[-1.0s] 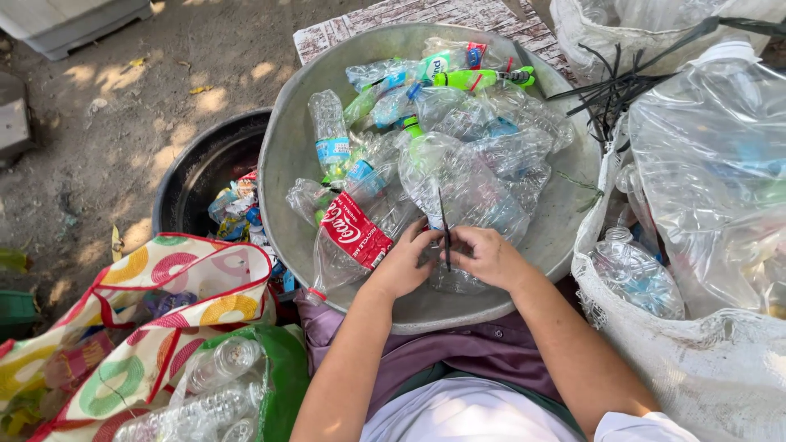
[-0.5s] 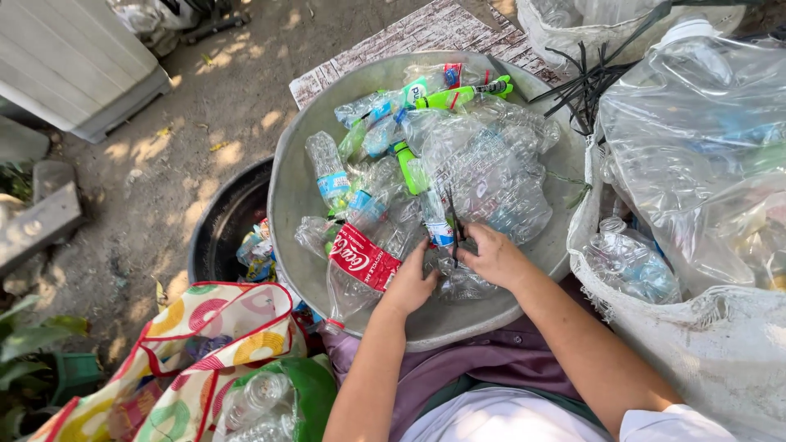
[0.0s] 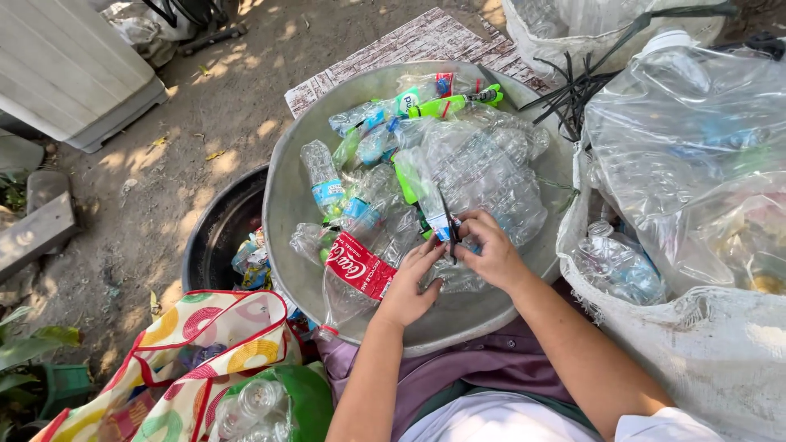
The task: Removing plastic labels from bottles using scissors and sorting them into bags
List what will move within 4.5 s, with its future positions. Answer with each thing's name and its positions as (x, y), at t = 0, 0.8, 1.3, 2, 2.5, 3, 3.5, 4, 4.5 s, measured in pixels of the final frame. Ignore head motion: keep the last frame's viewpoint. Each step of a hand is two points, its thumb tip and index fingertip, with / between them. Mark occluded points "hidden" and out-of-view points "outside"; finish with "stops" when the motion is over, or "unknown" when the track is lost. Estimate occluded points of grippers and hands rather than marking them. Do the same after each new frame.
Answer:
black-handled scissors: (450, 226) (456, 243) (444, 264) (429, 299) (429, 298) stops
clear bottle with blue and white Glazier label: (424, 193) (395, 220) (374, 221) (334, 214) (343, 213) stops
left hand: (441, 282)/(447, 244) (416, 264)/(383, 235) (408, 258)/(364, 237) (377, 263)/(342, 240) (371, 260)/(348, 239) (368, 260)/(351, 239) (365, 260)/(350, 239) (364, 260)/(348, 238) (372, 263)/(355, 240)
right hand: (450, 252)/(459, 240) (445, 274)/(447, 264) (443, 278)/(449, 258) (438, 324)/(446, 313) (439, 328)/(450, 316) (439, 326)/(450, 315) (438, 324)/(452, 315) (438, 325)/(452, 315) (430, 321)/(447, 317)

